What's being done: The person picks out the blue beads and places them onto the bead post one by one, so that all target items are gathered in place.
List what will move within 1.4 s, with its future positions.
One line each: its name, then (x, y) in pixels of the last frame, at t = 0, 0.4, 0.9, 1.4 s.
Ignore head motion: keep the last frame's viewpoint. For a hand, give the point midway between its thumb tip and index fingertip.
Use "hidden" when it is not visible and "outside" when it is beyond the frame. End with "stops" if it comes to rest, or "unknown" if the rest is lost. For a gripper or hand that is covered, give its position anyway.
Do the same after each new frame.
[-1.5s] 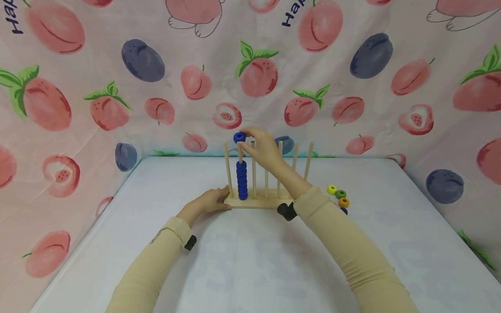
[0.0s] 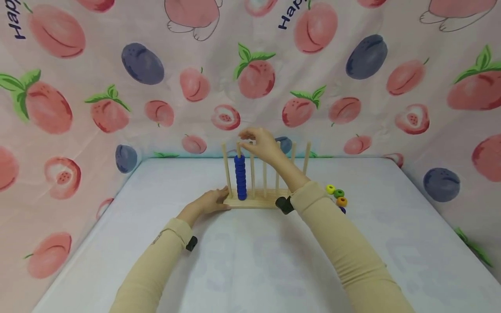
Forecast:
right hand: (240, 140) (243, 137) (250, 141) (256, 149)

